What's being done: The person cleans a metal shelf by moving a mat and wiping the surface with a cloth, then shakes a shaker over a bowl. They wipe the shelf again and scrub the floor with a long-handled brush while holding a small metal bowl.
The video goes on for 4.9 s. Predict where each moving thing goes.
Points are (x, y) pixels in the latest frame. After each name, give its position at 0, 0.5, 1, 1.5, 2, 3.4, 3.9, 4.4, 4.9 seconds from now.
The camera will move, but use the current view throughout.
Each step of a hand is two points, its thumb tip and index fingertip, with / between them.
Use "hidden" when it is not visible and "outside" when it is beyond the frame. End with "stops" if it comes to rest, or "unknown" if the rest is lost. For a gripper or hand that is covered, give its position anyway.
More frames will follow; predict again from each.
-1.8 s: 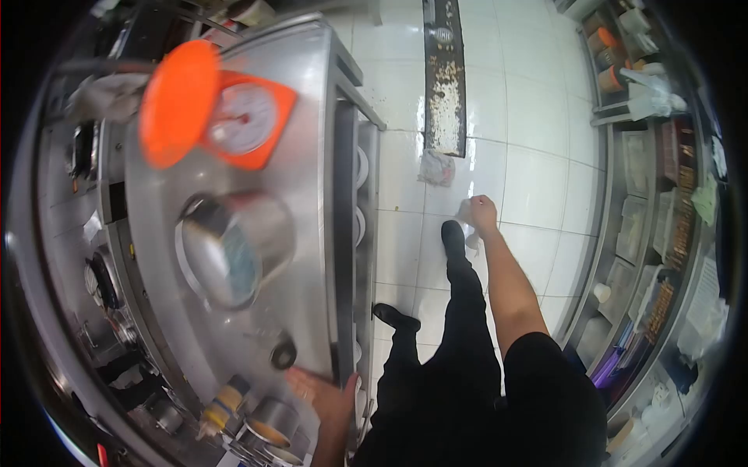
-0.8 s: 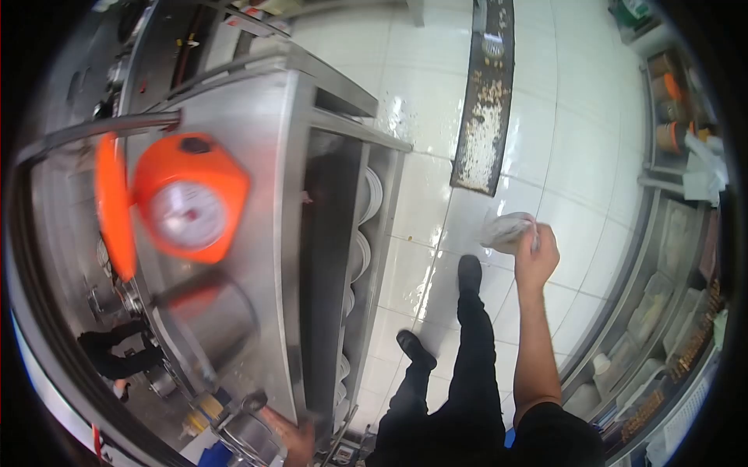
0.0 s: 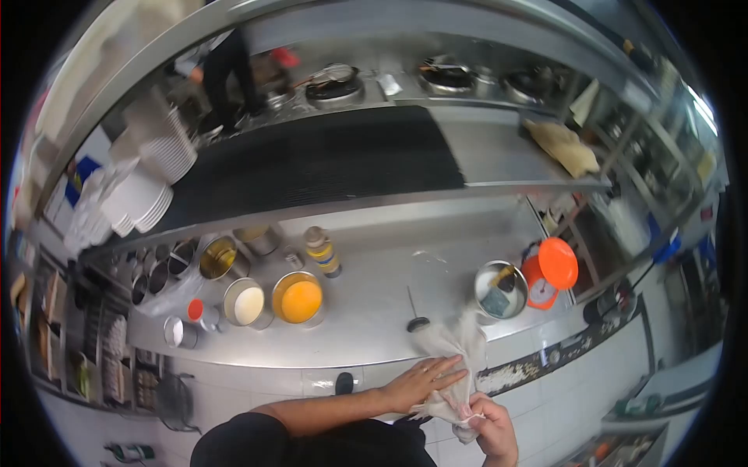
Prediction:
white cleaning cloth: (456, 364) (295, 340) (249, 161) (413, 80) (214, 184) (405, 116) (397, 172) (213, 172) (494, 163)
left hand: (436, 409)/(460, 370) (272, 345)/(268, 317) (187, 257)/(170, 228) (205, 238)/(182, 216) (211, 229)/(186, 221) (205, 229)/(187, 221) (173, 246)/(162, 237) (172, 255)/(158, 244) (142, 306)/(132, 302)
right hand: (475, 418)/(474, 423) (285, 347)/(301, 313) (212, 181)/(203, 141) (386, 74)/(397, 72) (209, 188)/(205, 176) (377, 97)/(396, 96) (379, 166)/(397, 159) (201, 177)/(205, 156) (476, 155)/(489, 140)

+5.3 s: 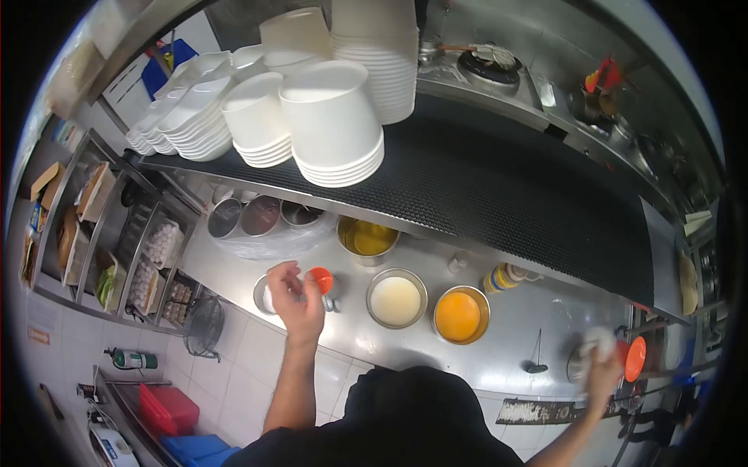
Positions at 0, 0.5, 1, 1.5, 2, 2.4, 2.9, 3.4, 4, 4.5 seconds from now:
white cleaning cloth: (596, 348) (495, 352) (496, 349) (495, 355) (497, 354) (497, 353) (498, 352) (498, 352) (503, 358) (517, 360)
white mug with orange interior: (320, 283) (320, 283) (320, 283) (320, 283) (318, 283) (323, 283) (376, 262) (419, 148) stops
left hand: (310, 276)/(296, 264) (357, 296)/(347, 275) (369, 326)/(358, 304) (367, 339)/(352, 327) (331, 311)/(314, 304) (331, 304)/(334, 310) (335, 305)/(333, 327) (404, 166)/(388, 183) (381, 301)/(374, 290) (463, 275)/(457, 244)
right hand: (600, 347)/(602, 339) (499, 354)/(510, 340) (494, 358)/(506, 339) (495, 360)/(509, 343) (496, 357)/(510, 339) (496, 358)/(511, 340) (496, 359)/(512, 342) (496, 358)/(510, 342) (532, 345)/(539, 342) (524, 359)/(533, 346)

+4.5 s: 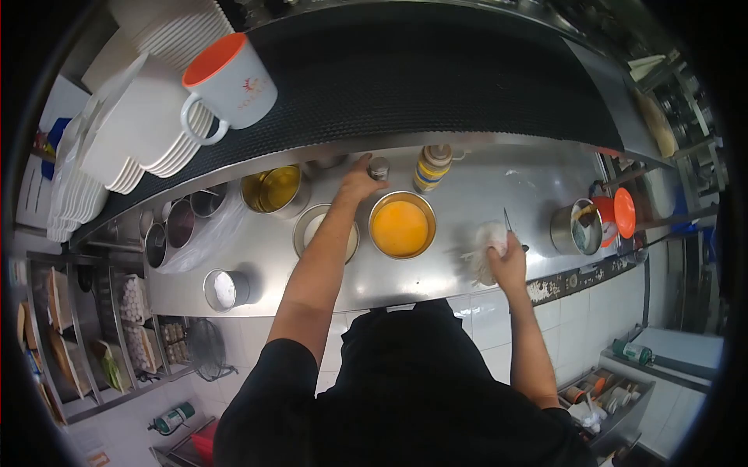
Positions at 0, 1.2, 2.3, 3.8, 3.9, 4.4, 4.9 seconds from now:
white cleaning cloth: (486, 251) (339, 279) (427, 300) (461, 267) (453, 267) (428, 260) (416, 260)
small metal shaker: (379, 170) (322, 278) (403, 311) hidden hidden hidden hidden
left hand: (389, 183)/(370, 155) (355, 287)/(339, 251) (383, 330)/(399, 287) (200, 69)/(223, 22) (190, 70)/(216, 20) (128, 105)/(119, 60) (142, 212)/(109, 201)
right hand: (494, 248)/(499, 231) (357, 276)/(359, 249) (415, 256)/(375, 256) (468, 245)/(449, 233) (464, 244)/(446, 235) (426, 231)/(411, 229) (419, 233)/(405, 235)

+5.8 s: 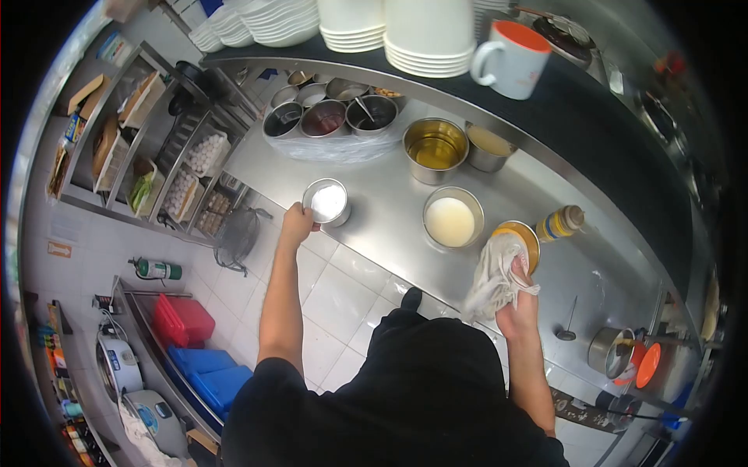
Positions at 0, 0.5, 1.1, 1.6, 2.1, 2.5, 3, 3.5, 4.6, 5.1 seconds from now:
white cleaning cloth: (497, 274) (509, 307) (546, 357) (606, 340) (582, 360) (585, 360) (578, 364) (569, 368) (580, 339) (580, 339)
steel container of white powder: (327, 202) (478, 263) (583, 311) (633, 90) (538, 35) (540, 42) stops
small metal ladle: (566, 330) (566, 330) (566, 330) (566, 330) (566, 330) (566, 330) (566, 330) (566, 330) (564, 326) (626, 310)
left hand: (307, 207)/(308, 213) (456, 278)/(456, 283) (566, 299)/(549, 299) (601, 45)/(584, 47) (500, 4)/(499, 9) outside (658, 268)/(675, 252) (660, 263)/(676, 251) (521, 348)/(525, 328) (483, 321)/(482, 300)
right hand: (518, 260)/(505, 245) (500, 318)/(543, 299) (590, 322)/(575, 304) (630, 356)/(630, 328) (606, 370)/(608, 350) (609, 370)/(606, 352) (605, 366)/(600, 353) (598, 373)/(588, 359) (571, 322)/(570, 322) (644, 306)/(635, 311)

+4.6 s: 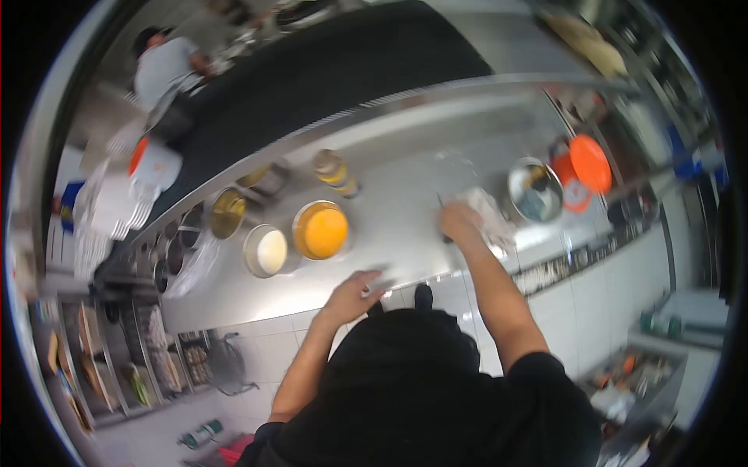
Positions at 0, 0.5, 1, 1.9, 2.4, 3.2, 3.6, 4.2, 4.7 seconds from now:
small metal ladle: (446, 228) (296, 224) (179, 141) (192, 136) stops
squeeze bottle with yellow label: (335, 173) (335, 173) (335, 173) (335, 173) (335, 173) (297, 197) (178, 107) (186, 65) (182, 71)
left hand: (383, 295)/(379, 275) (329, 304)/(325, 286) (295, 317)/(291, 302) (252, 275)/(242, 275) (259, 269)/(261, 274) (242, 298)/(241, 298) (246, 284)/(241, 281) (257, 295)/(254, 291) (259, 296)/(255, 292)
right hand: (447, 220)/(451, 219) (309, 196)/(318, 207) (171, 124)/(181, 129) (397, 264)/(412, 247) (348, 208)/(363, 172) (258, 220)/(265, 166) (131, 110)/(158, 78) (157, 73)/(175, 45) (137, 34)/(144, 17)

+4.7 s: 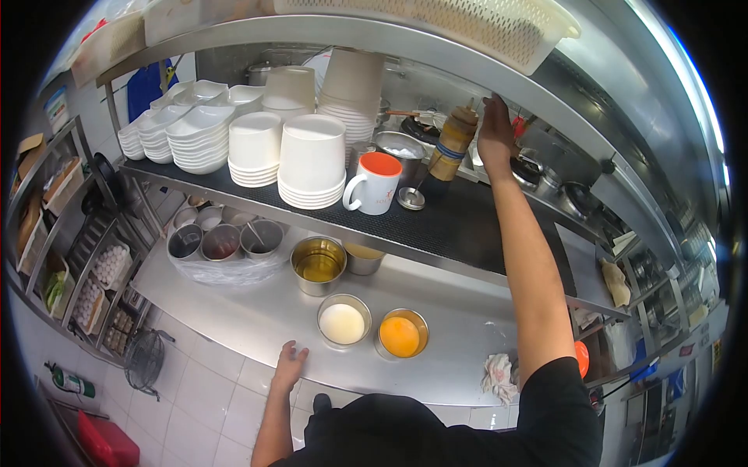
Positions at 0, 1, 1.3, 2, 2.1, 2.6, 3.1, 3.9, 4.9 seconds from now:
steel pot of white liquid: (344, 321) (344, 321) (344, 321) (345, 320) (345, 319) (293, 324) (250, 302) stops
steel pot of orange liquid: (402, 334) (402, 334) (402, 334) (402, 334) (402, 334) (402, 334) (360, 329) (304, 318) (304, 318)
small empty metal bowl: hidden hidden hidden hidden hidden hidden (306, 195) (306, 195) (367, 304)
left hand: (306, 350)/(293, 342) (306, 354)/(291, 346) (308, 353)/(293, 344) (325, 329)/(320, 333) (323, 329)/(319, 332) (273, 335)/(270, 341) (235, 316)/(234, 322) (217, 389)/(218, 391) (345, 362)/(348, 342)
right hand: (490, 105)/(491, 94) (465, 99)/(468, 86) (469, 103)/(468, 89) (500, 137)/(509, 114) (520, 227)/(514, 210) (420, 343)/(419, 349) (380, 334)/(378, 337) (319, 215)/(320, 206) (378, 337)/(378, 327)

